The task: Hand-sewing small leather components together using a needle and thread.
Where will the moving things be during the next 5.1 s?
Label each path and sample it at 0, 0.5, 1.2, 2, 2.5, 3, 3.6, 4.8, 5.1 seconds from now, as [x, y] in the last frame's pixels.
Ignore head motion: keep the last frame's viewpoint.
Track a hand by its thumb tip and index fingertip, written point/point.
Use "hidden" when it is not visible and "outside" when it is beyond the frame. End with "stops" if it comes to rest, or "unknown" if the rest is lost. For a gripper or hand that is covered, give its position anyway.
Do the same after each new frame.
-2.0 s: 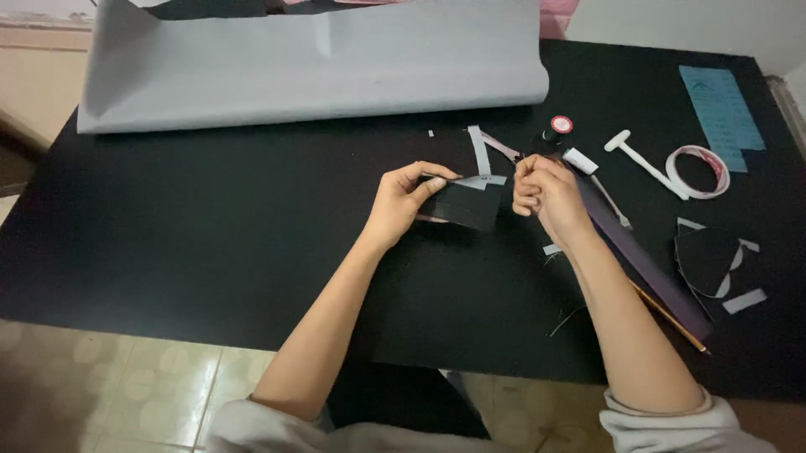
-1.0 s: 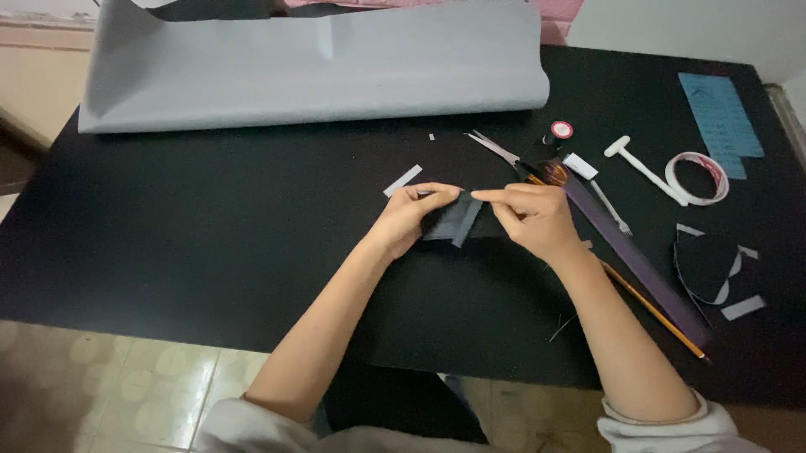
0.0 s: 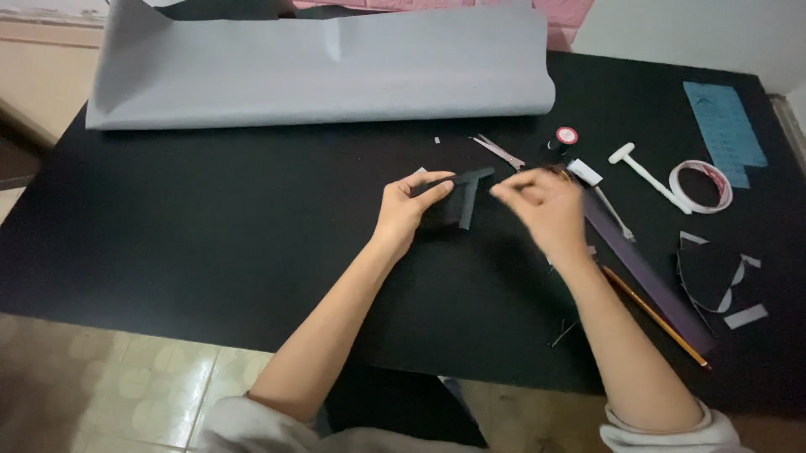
black rectangular leather piece: [458, 201] [468, 216] [474, 226] [476, 186] [470, 184] [475, 215] [474, 190] [473, 174] [482, 207]
left hand: [456, 187]/[453, 174] [470, 198]/[469, 187] [466, 200]/[469, 201] [458, 185]/[461, 173] [445, 176]/[445, 157] [474, 205]/[474, 179] [455, 183]/[455, 181] [444, 174]/[444, 169] [464, 193]/[463, 186]
right hand: [493, 189]/[501, 182] [476, 204]/[486, 200] [483, 206]/[484, 199] [473, 207]/[480, 199] [473, 210]/[478, 209] [495, 188]/[500, 182] [510, 179]/[521, 173] [483, 190]/[483, 200] [522, 174]/[521, 171]

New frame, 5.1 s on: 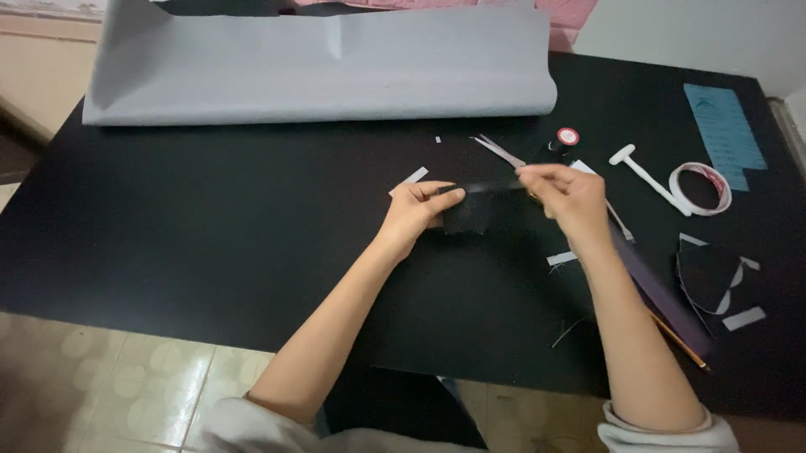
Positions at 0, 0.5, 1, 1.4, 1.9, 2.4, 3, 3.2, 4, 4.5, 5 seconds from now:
black rectangular leather piece: [484, 208] [488, 214] [487, 202] [486, 212] [485, 215] [476, 153] [491, 176] [484, 172] [449, 161] [468, 168] [492, 209]
sewing needle with black thread: hidden [519, 193] [508, 200] [499, 206] [497, 208] [488, 186] hidden hidden hidden hidden hidden
left hand: [465, 193]/[464, 186] [476, 196]/[481, 195] [457, 197]/[460, 192] [467, 207]/[466, 201] [470, 210]/[468, 205] [446, 174]/[445, 170] [462, 191]/[463, 184] [457, 186]/[456, 176] [430, 173]/[425, 163] [446, 174]/[448, 169] [463, 199]/[466, 196]
right hand: [524, 175]/[522, 171] [526, 187]/[522, 194] [547, 164]/[536, 159] [510, 201]/[510, 189] [509, 209]/[509, 203] [501, 182]/[496, 189] [504, 192]/[502, 194] [506, 189]/[501, 185] [570, 176]/[556, 157] [552, 177]/[551, 175] [530, 167]/[523, 182]

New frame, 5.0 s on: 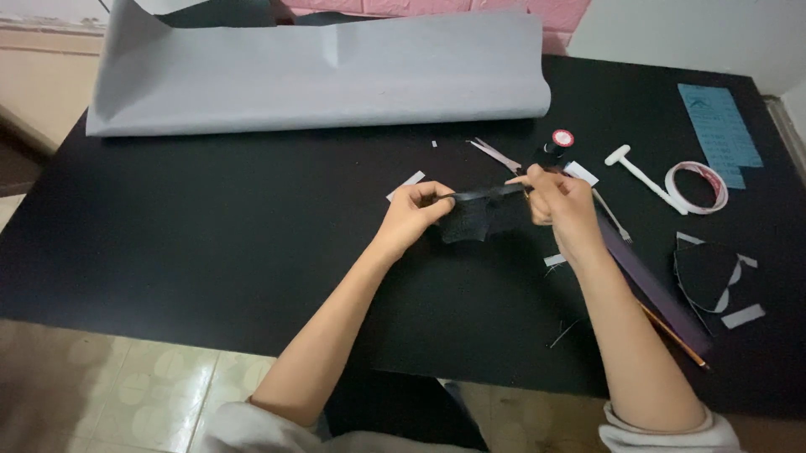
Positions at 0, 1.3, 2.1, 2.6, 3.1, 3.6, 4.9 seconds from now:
black rectangular leather piece: [486, 211] [468, 212] [476, 204] [482, 205] [492, 209] [489, 202] [494, 246]
sewing needle with black thread: hidden [501, 199] [526, 188] [532, 183] hidden hidden hidden
left hand: [457, 202]/[461, 199] [444, 183]/[448, 189] [451, 179]/[458, 182] [451, 182]/[452, 177] [454, 191]/[458, 184] [450, 183]/[452, 182] [468, 221]/[468, 217]
right hand: [522, 169]/[516, 184] [504, 200]/[502, 199] [530, 191]/[522, 192] [539, 188]/[533, 186] [545, 178]/[540, 176] [545, 181]/[537, 177] [567, 164]/[566, 157]

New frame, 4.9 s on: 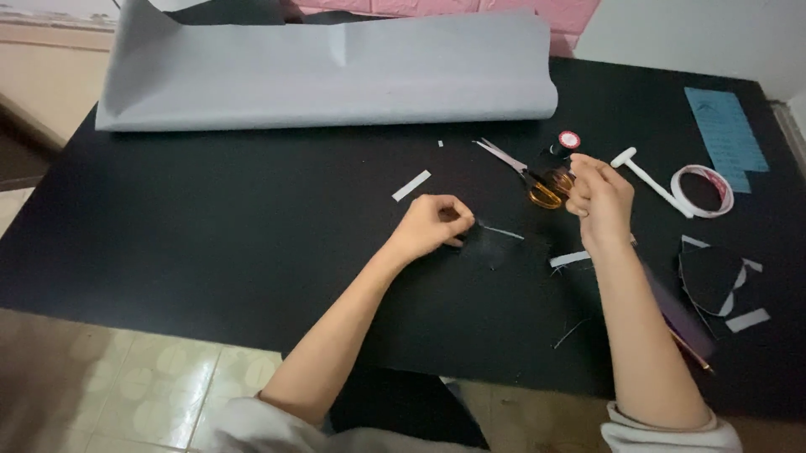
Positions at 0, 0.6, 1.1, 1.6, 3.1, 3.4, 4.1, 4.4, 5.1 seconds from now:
black rectangular leather piece: [499, 245] [492, 247] [492, 247] [492, 247] [480, 222] [481, 207] [504, 197] [497, 198] [495, 204]
small leather strip with gray backing: [411, 185] [413, 184] [421, 178] [487, 186] [482, 207] [573, 181] [495, 204] [483, 196] [481, 204]
left hand: [474, 220]/[474, 217] [416, 195]/[401, 180] [408, 187]/[408, 185] [477, 196]/[476, 198] [468, 196]/[467, 189] [457, 192]/[459, 182] [473, 200]/[476, 189] [477, 195]/[480, 187] [475, 205]/[480, 190]
right hand: [574, 164]/[572, 157] [592, 164]/[583, 153] [576, 165]/[566, 155] [496, 200]/[488, 190] [487, 207]/[483, 212] [572, 166]/[565, 175] [489, 199]/[489, 210] [492, 205]/[486, 210] [489, 208]/[490, 214]

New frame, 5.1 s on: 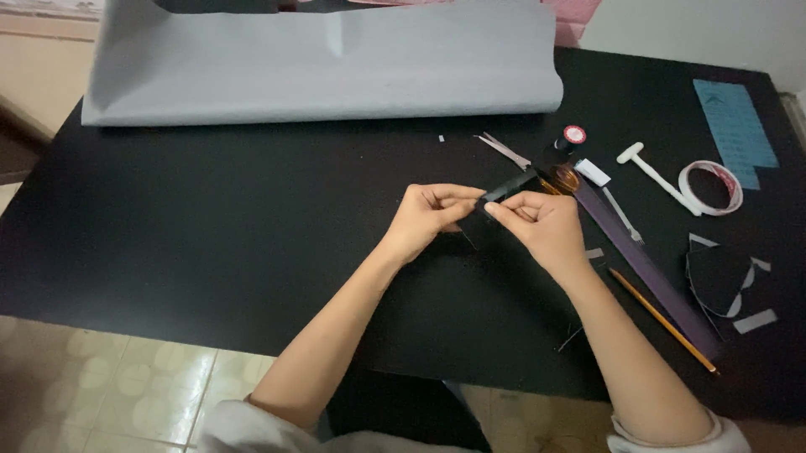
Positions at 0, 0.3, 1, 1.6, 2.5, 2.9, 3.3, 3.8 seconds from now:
black rectangular leather piece: [496, 204] [495, 206] [486, 183] [488, 187] [509, 182] [514, 175] [501, 161] [499, 168]
left hand: [476, 206]/[481, 189] [479, 212]/[486, 196] [459, 183]/[459, 169] [461, 186]/[463, 170] [477, 200]/[481, 172] [477, 185]/[469, 167] [499, 194]/[499, 181] [496, 199]/[490, 196]
right hand: [491, 208]/[491, 215] [488, 212]/[497, 216] [497, 198]/[504, 199] [505, 186]/[505, 206] [487, 199]/[490, 197] [504, 189]/[509, 191] [499, 191]/[504, 196] [493, 195]/[494, 199]

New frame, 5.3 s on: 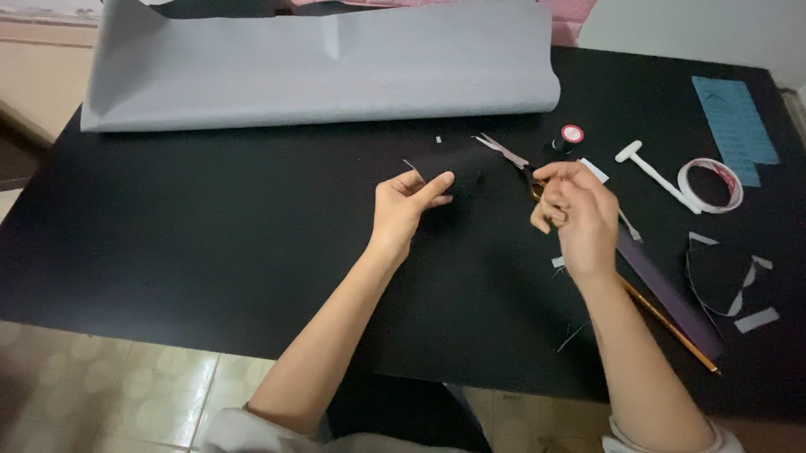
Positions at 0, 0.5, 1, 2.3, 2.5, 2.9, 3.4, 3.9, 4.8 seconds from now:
black rectangular leather piece: [458, 161] [466, 166] [478, 162] [498, 170] [498, 169] [505, 175] [508, 182] [509, 186] [508, 190]
small leather strip with gray backing: hidden [481, 196] [483, 200] [487, 214] [486, 214] [497, 220] [498, 225] stops
sewing needle with black thread: hidden hidden [493, 214] [498, 232] [498, 232] hidden hidden hidden hidden
left hand: [445, 182]/[441, 178] [457, 186]/[456, 183] [472, 193]/[470, 182] [481, 205]/[481, 198] [483, 206]/[483, 197] [487, 213]/[489, 201] [485, 216]/[487, 208] [484, 219]/[486, 212] [482, 217]/[483, 213]
right hand: [560, 185]/[535, 175] [514, 185]/[502, 184] [496, 207]/[484, 194] [498, 204]/[491, 200] [500, 204]/[492, 199] [511, 205]/[505, 208] [520, 213]/[512, 219] [521, 208]/[512, 224] [514, 213]/[509, 226]

